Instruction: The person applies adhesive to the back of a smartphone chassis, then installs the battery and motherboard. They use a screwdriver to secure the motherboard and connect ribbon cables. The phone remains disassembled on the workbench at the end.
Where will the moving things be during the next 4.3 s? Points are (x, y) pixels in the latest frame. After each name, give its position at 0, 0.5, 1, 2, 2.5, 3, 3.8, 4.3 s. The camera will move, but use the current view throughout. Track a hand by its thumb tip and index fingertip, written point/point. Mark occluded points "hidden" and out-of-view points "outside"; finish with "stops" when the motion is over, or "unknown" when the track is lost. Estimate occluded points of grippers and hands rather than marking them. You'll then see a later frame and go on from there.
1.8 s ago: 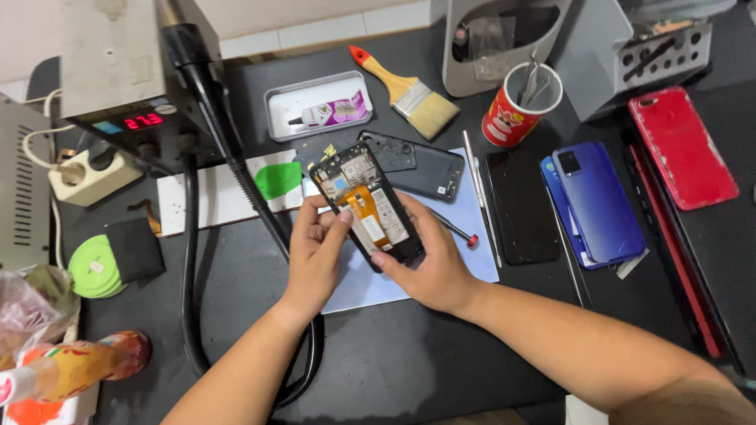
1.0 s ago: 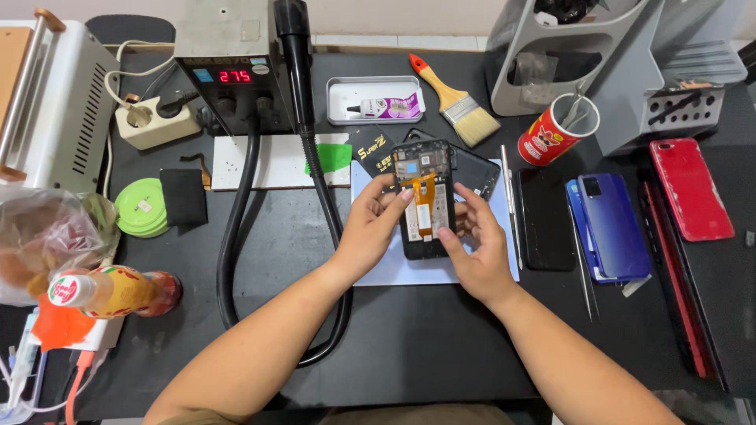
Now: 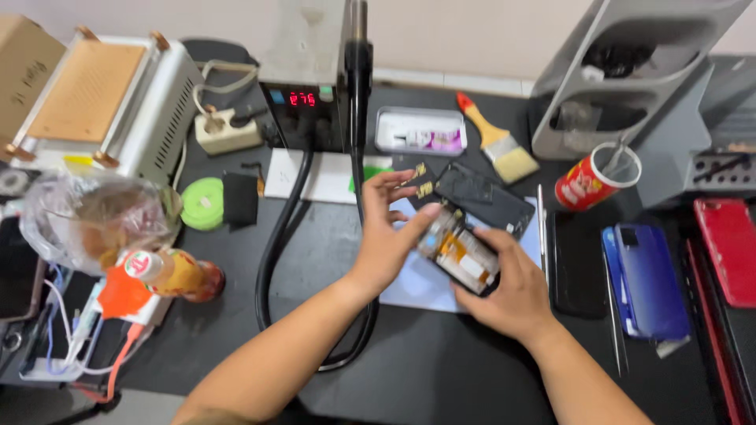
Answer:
opened smartphone chassis with orange ribbon cables: (458, 251) (447, 276) (440, 278) (446, 250) (427, 234) (446, 271) (442, 280) (444, 285)
left hand: (432, 214)/(401, 176) (431, 312)/(446, 231) (417, 299)/(444, 237) (426, 276)/(416, 204) (447, 267)/(426, 214) (434, 300)/(447, 242) (432, 305)/(448, 247) (433, 312)/(453, 262)
right hand: (455, 287)/(477, 231) (458, 310)/(457, 249) (452, 314)/(448, 251) (447, 285)/(472, 228) (435, 298)/(456, 239) (521, 233)/(544, 212) (492, 239)/(499, 221) (457, 239)/(462, 216)

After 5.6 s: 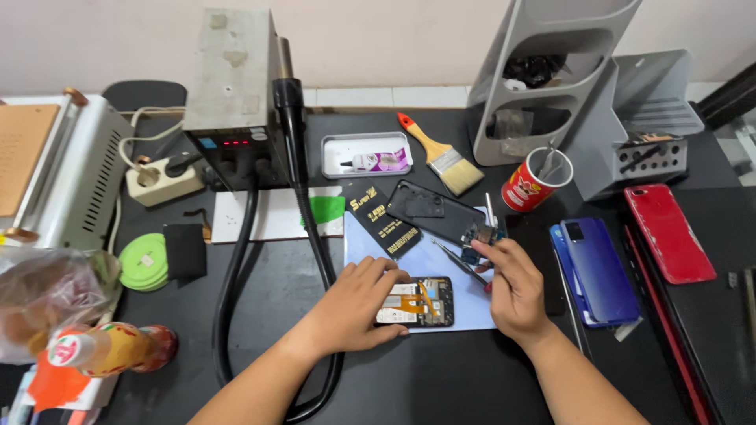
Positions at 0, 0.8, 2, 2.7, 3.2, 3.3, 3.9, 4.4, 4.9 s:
small blue motherboard: (477, 242) (496, 264) (454, 277) (438, 287) (434, 296) stops
left hand: (403, 333)/(406, 280) (404, 332)/(405, 280) (412, 329)/(417, 310) (406, 310)/(409, 297) (404, 312)/(407, 293) (403, 313)/(407, 293) (401, 308)/(403, 291) stops
right hand: (499, 269)/(476, 245) (479, 262)/(481, 251) (460, 279)/(458, 270) (448, 312)/(442, 279) (446, 321)/(438, 287) stops

